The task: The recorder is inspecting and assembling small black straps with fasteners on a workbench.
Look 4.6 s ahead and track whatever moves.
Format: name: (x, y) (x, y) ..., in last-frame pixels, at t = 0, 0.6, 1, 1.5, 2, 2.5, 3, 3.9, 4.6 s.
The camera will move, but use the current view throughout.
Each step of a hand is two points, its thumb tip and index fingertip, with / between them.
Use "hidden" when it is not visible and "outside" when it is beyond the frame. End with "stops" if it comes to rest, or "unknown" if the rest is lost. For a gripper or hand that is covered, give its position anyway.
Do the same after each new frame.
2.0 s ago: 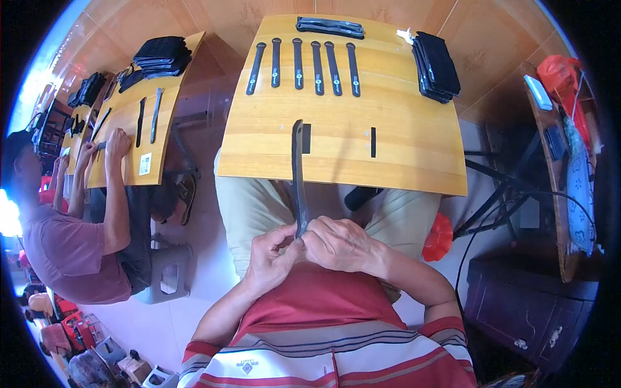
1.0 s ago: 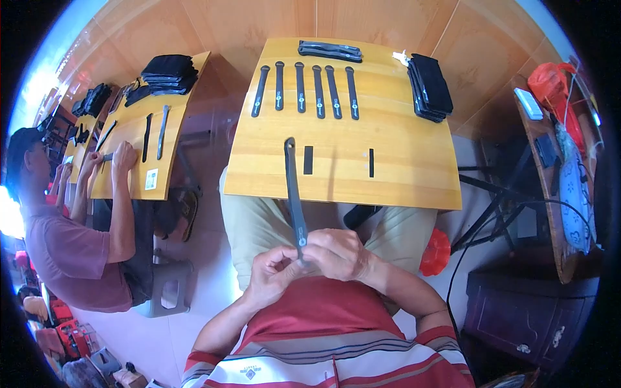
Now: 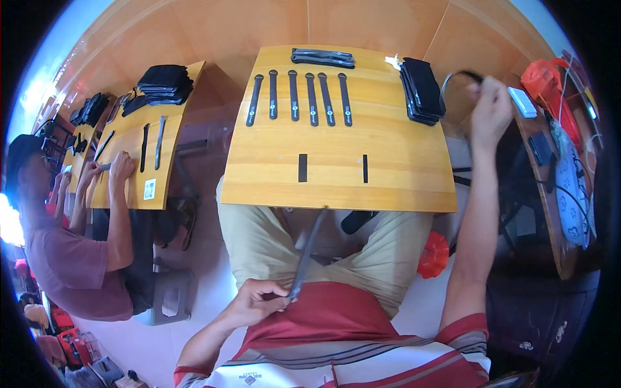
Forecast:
bunch of black hook-and-loop straps: (306, 255) (286, 237) (287, 234) (293, 231) (297, 197) (292, 189) (284, 195) stops
black strap with logo: (456, 74) (389, 92) (370, 106) (365, 98) stops
left hand: (286, 301)/(292, 297) (281, 289)/(283, 287) (283, 286)/(285, 285) (288, 286)/(290, 282) (303, 259)/(303, 257) (301, 248)/(301, 242) (298, 254)/(299, 246) (302, 255)/(302, 245) (305, 257)/(302, 247)
right hand: (486, 78)/(481, 80) (425, 79)/(427, 80) (388, 121)/(386, 119) (368, 129)/(370, 128) (316, 224)/(318, 213) (309, 226)/(309, 215) (306, 228)/(304, 216) stops

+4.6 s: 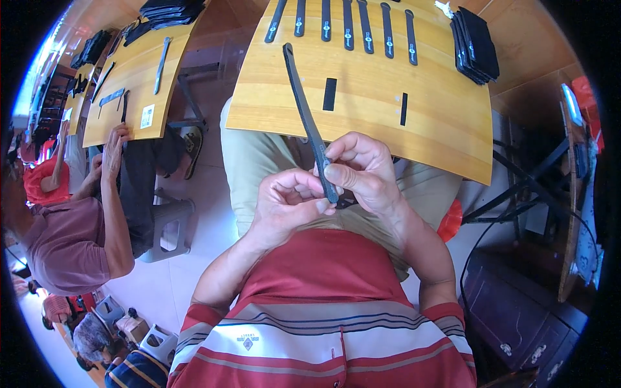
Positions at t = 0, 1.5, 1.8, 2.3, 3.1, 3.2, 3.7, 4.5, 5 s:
bunch of black hook-and-loop straps: (309, 122) (284, 109) (283, 113) (275, 117) (269, 129) (266, 126) (258, 137) (257, 140) (265, 138)
left hand: (322, 205)/(320, 192) (309, 184)/(309, 176) (309, 184)/(312, 176) (312, 183)/(315, 180) (313, 186)/(310, 184) (312, 185)/(309, 182) (308, 188)/(306, 185) (309, 193)/(307, 187) (300, 203)/(298, 196)
right hand: (330, 170)/(329, 158) (316, 172)/(313, 163) (319, 169)/(314, 162) (316, 170)/(315, 157) (329, 188)/(316, 169) (327, 189)/(316, 169) (319, 185)/(315, 172) (323, 194)/(319, 182) (321, 194)/(318, 190)

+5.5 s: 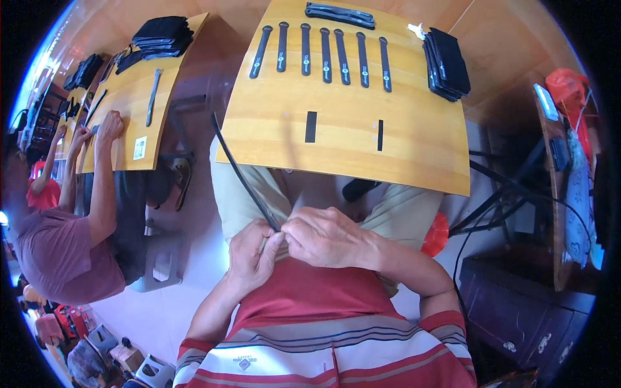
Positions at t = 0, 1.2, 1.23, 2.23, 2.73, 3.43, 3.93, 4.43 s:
bunch of black hook-and-loop straps: (242, 178) (280, 203) (275, 194) (262, 201) (257, 192) (269, 191) (270, 146) (246, 173)
black strap with logo: hidden hidden hidden (464, 63) (416, 98) (408, 69) stops
left hand: (283, 238)/(275, 237) (265, 236)/(262, 227) (266, 236)/(266, 225) (258, 246)/(267, 248) (256, 229)/(275, 227) (272, 227)/(291, 221) (296, 195)/(308, 183) (297, 204)/(295, 180)
right hand: (290, 236)/(291, 230) (282, 248)/(274, 238) (282, 247)/(274, 238) (482, 72)/(481, 66) (412, 129)/(414, 124) (400, 96)/(407, 89) (318, 224)/(330, 194) (307, 210)/(308, 200)

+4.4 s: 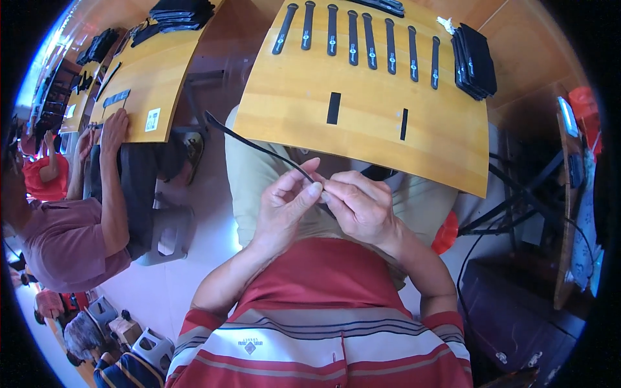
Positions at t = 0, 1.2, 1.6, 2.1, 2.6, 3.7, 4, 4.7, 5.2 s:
bunch of black hook-and-loop straps: (264, 150) (277, 153) (278, 152) (276, 152) (271, 158) (276, 155) (281, 153) (285, 147) (287, 142)
left hand: (315, 187)/(314, 161) (307, 198)/(306, 188) (307, 201)/(306, 189) (310, 200)/(308, 190) (307, 198)/(304, 190) (317, 204)/(315, 198) stops
right hand: (325, 194)/(327, 184) (317, 202)/(319, 188) (318, 203)/(318, 189) (319, 202)/(319, 190) (317, 201)/(319, 188) (331, 203)/(326, 199) (328, 205)/(334, 205) (329, 202)/(333, 198) (329, 204)/(331, 199)

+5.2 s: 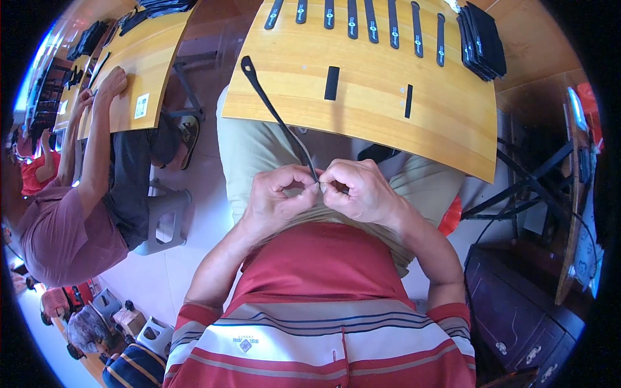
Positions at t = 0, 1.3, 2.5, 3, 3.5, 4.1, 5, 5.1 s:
bunch of black hook-and-loop straps: (280, 121) (288, 120) (281, 117) (279, 125) (283, 129) (284, 129) (264, 136) (267, 133)
left hand: (313, 188)/(311, 185) (311, 189)/(311, 185) (311, 187)/(308, 183) (311, 192)/(306, 191) (309, 195)/(306, 196) (310, 194)/(305, 193) stops
right hand: (327, 187)/(330, 181) (323, 188)/(326, 184) (322, 181)/(321, 177) (324, 189)/(322, 185) (322, 193)/(323, 189) (323, 193)/(324, 189) (317, 193)/(318, 189) (317, 195)/(318, 191)

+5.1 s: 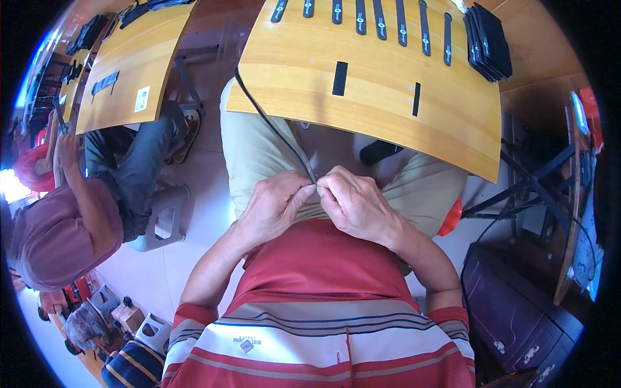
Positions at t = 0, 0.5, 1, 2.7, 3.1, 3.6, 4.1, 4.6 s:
bunch of black hook-and-loop straps: (273, 127) (290, 126) (272, 137) (266, 158) (265, 156) (267, 147) (248, 164) (256, 150)
left hand: (312, 190)/(308, 189) (313, 194)/(308, 193) (310, 196)/(309, 193) (304, 209)/(301, 212) (305, 204)/(298, 206) (305, 197)/(299, 193) (302, 197)/(299, 197) (298, 193)/(295, 193)
right hand: (324, 191)/(325, 187) (324, 195)/(327, 190) (323, 196)/(324, 191) (316, 211)/(311, 199) (315, 205)/(314, 198) (315, 200)/(314, 191) (310, 194)/(312, 189) (310, 194)/(310, 188)

